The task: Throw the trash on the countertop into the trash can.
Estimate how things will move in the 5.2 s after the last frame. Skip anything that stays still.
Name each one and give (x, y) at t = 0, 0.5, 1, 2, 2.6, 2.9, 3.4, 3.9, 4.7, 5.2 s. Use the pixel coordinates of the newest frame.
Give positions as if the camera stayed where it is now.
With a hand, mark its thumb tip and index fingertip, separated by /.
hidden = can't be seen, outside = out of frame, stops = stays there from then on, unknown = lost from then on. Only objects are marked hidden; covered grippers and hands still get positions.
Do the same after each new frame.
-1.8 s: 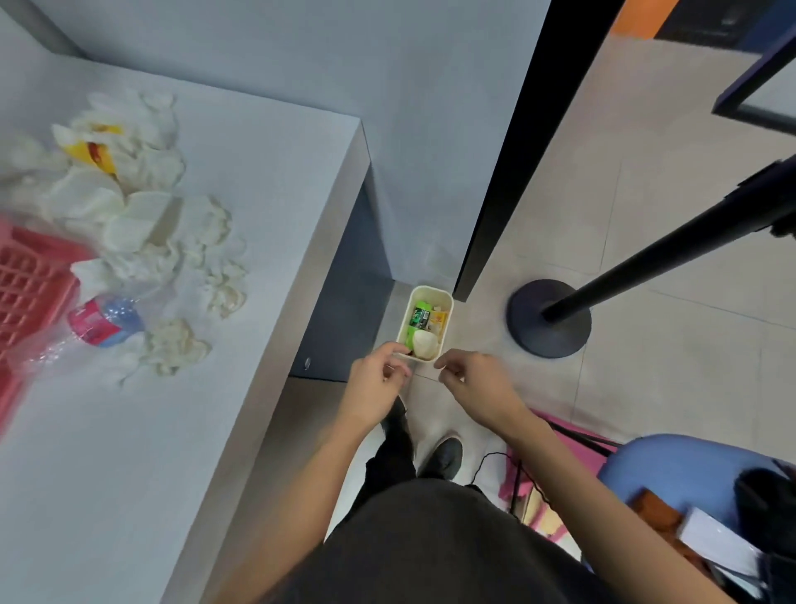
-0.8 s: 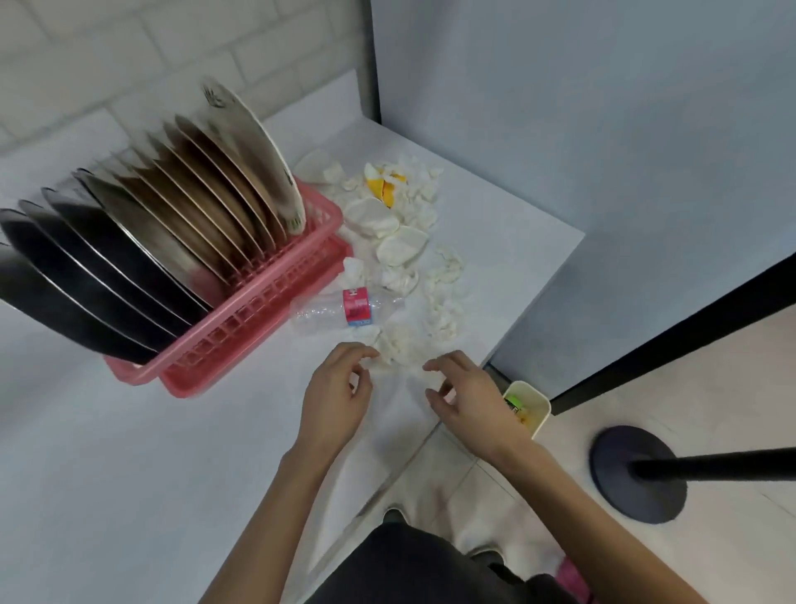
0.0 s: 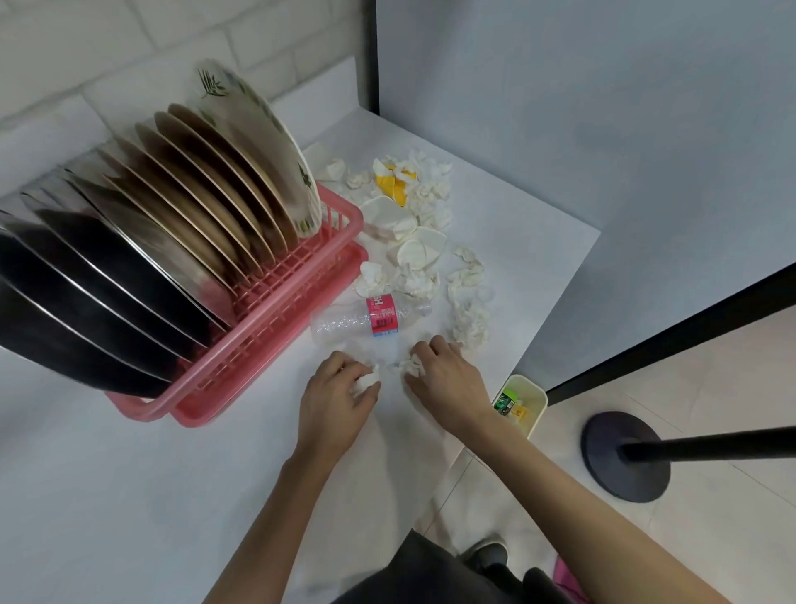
small crumpled white tissue: (366, 381) (361, 386) (373, 379) hidden (655, 465) (670, 456) (611, 424) (540, 412) (527, 404) hidden
crumpled off-white tissue: (413, 366) (429, 371) (441, 378) hidden hidden hidden (673, 463) (578, 436) (548, 400) (527, 398)
left hand: (373, 386)/(369, 377) (374, 387)/(367, 395) (394, 377)/(395, 379) (543, 391)/(508, 434) (681, 453)/(684, 502) (696, 449)/(695, 483) (632, 429)/(629, 440) (549, 414)/(551, 418) (528, 413)/(532, 399) (517, 382)/(527, 371)
right hand: (406, 371)/(416, 352) (424, 379)/(423, 363) (417, 366)/(436, 390) (564, 401)/(593, 449) (697, 467)/(749, 524) (711, 470)/(763, 525) (664, 439)/(695, 479) (573, 427)/(575, 432) (545, 400)/(542, 401) (526, 403)/(525, 397)

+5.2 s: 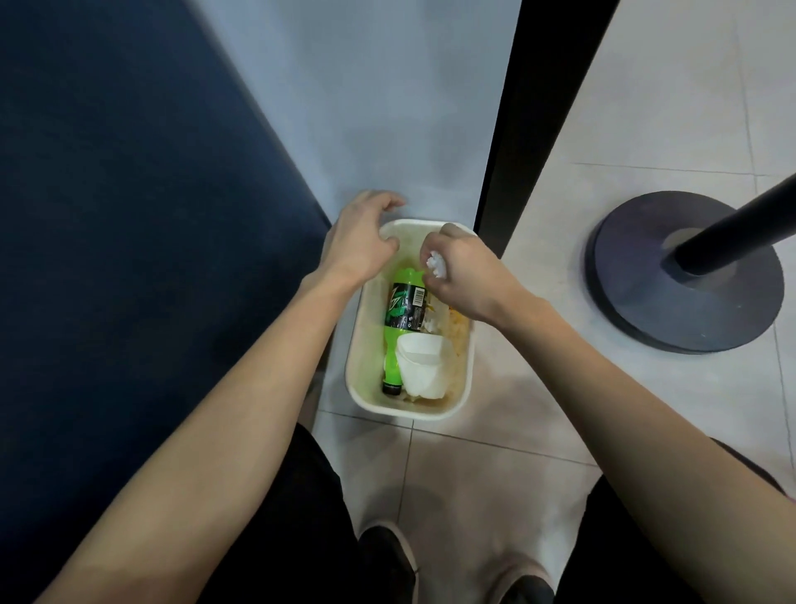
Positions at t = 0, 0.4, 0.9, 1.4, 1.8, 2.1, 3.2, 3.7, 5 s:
left hand: (390, 239)/(401, 201) (391, 249)/(398, 211) (370, 235)/(397, 222) (201, 262)/(324, 210) unknown
right hand: (431, 276)/(424, 263) (426, 276)/(418, 257) (430, 240)/(412, 244) (520, 254)/(460, 265) unknown

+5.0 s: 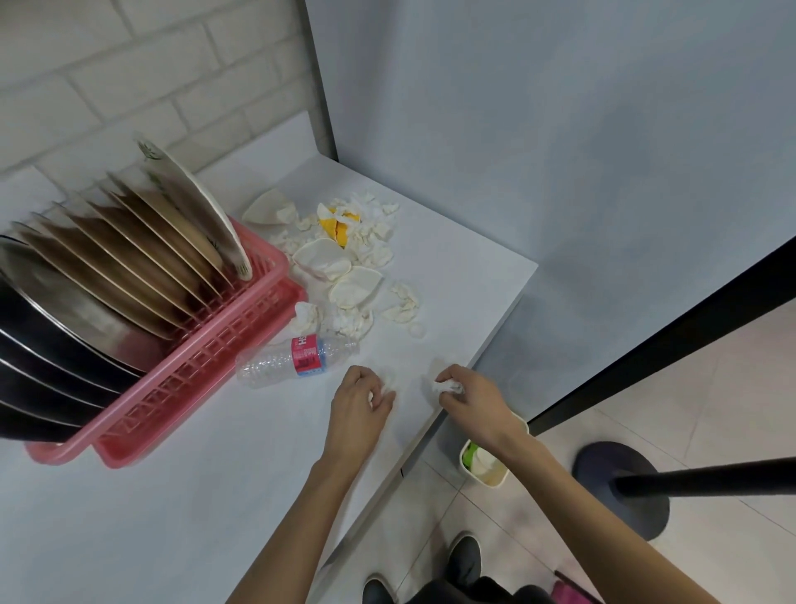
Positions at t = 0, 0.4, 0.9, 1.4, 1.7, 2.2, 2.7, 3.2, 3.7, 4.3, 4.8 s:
crumpled white tissue: (448, 386) (455, 392) (497, 462) (515, 454) (522, 451) (530, 448) (507, 433) hidden hidden hidden hidden
small white tissue wad: (377, 394) (377, 400) (429, 441) (485, 486) (506, 453) (494, 448) (488, 456) hidden hidden hidden hidden
left hand: (388, 393)/(373, 406) (382, 398)/(389, 392) (447, 446)/(416, 480) (517, 498)/(484, 512) (510, 463)/(524, 463) (501, 452)/(506, 452) (492, 462)/(498, 453) (491, 490)/(487, 481) (494, 490)/(488, 480) (484, 454)/(485, 445) (521, 447)/(527, 441)
right hand: (444, 391)/(436, 381) (448, 397)/(439, 387) (479, 461)/(475, 460) (541, 501)/(556, 546) (563, 468)/(555, 480) (525, 449)/(525, 444) (506, 440)/(507, 431) (518, 444)/(514, 436) (520, 449)/(516, 442) (519, 450)/(513, 444) (559, 453)/(547, 447)

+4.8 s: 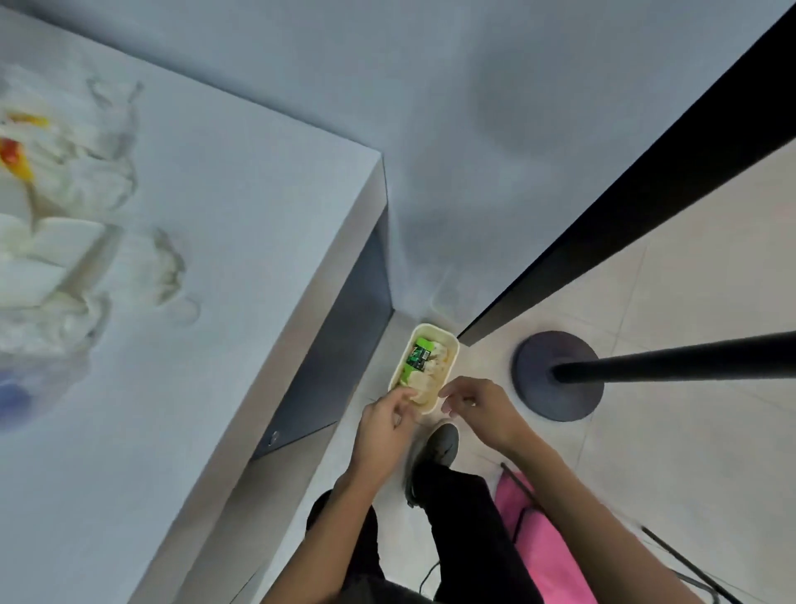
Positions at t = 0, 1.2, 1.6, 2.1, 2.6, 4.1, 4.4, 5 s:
clear plastic bottle with red and blue label: (19, 399) (11, 389) (34, 409) (7, 429) (177, 540) (404, 479) (418, 409) (427, 373)
translucent bottle cap: (183, 310) (183, 310) (182, 305) (116, 368) (249, 484) (434, 420) (432, 369) (438, 347)
left hand: (412, 409)/(419, 399) outside (2, 458)/outside outside outside/(180, 488) (426, 464)/(414, 445) (430, 397)/(419, 386) (437, 365)/(427, 356)
right hand: (456, 408)/(441, 405) (163, 316)/(187, 285) (171, 321)/(184, 292) (109, 392)/(116, 375) (241, 511)/(230, 481) (466, 465)/(455, 471) (462, 437)/(454, 438) (443, 397)/(441, 400)

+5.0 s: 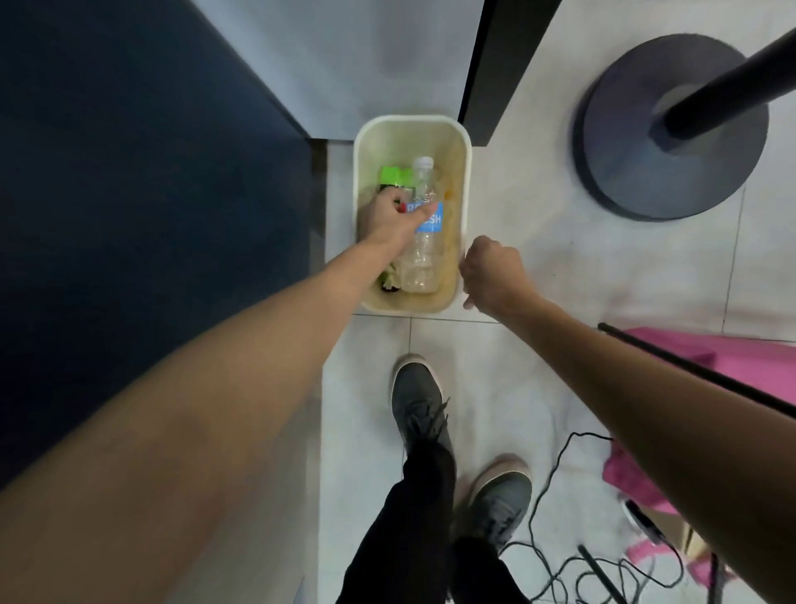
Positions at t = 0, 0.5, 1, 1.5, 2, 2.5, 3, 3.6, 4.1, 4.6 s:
clear plastic bottle with red and blue label: (422, 229) (431, 241) (432, 213) stops
translucent bottle cap: (423, 164) (434, 184) hidden hidden hidden hidden hidden hidden hidden hidden
left hand: (435, 202)/(410, 196) (443, 210)/(426, 216) (402, 282)/(419, 266) unknown
right hand: (471, 262)/(469, 270) (471, 262)/(465, 271) (522, 310)/(507, 324) unknown

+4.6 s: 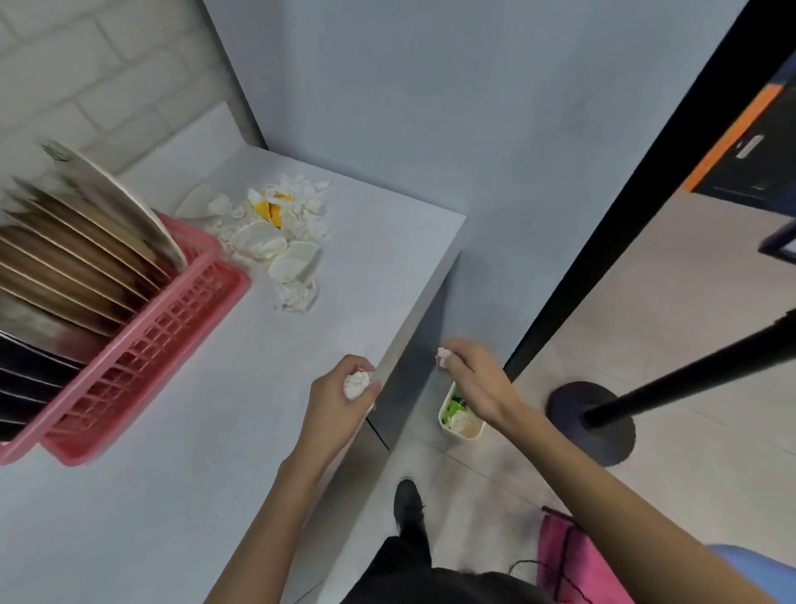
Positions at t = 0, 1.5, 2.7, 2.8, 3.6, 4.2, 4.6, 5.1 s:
crumpled bright white tissue: (357, 384) (470, 413) (460, 412) (460, 412) (460, 412) (460, 412) (460, 412) hidden
crumpled stained white tissue: (443, 357) (509, 430) hidden hidden (467, 415) hidden hidden hidden
left hand: (377, 382)/(375, 375) (472, 412)/(477, 406) (456, 416)/(463, 406) (452, 419)/(455, 397) (442, 424)/(449, 401) (457, 421)/(465, 416) (479, 427)/(483, 424) (457, 432)/(449, 387)
right hand: (445, 357)/(447, 374) (510, 415)/(502, 428) (475, 437)/(475, 437) (474, 435)/(474, 436) (471, 407)/(471, 411) (490, 424)/(482, 425) (504, 442)/(496, 444) (488, 443)/(491, 408)

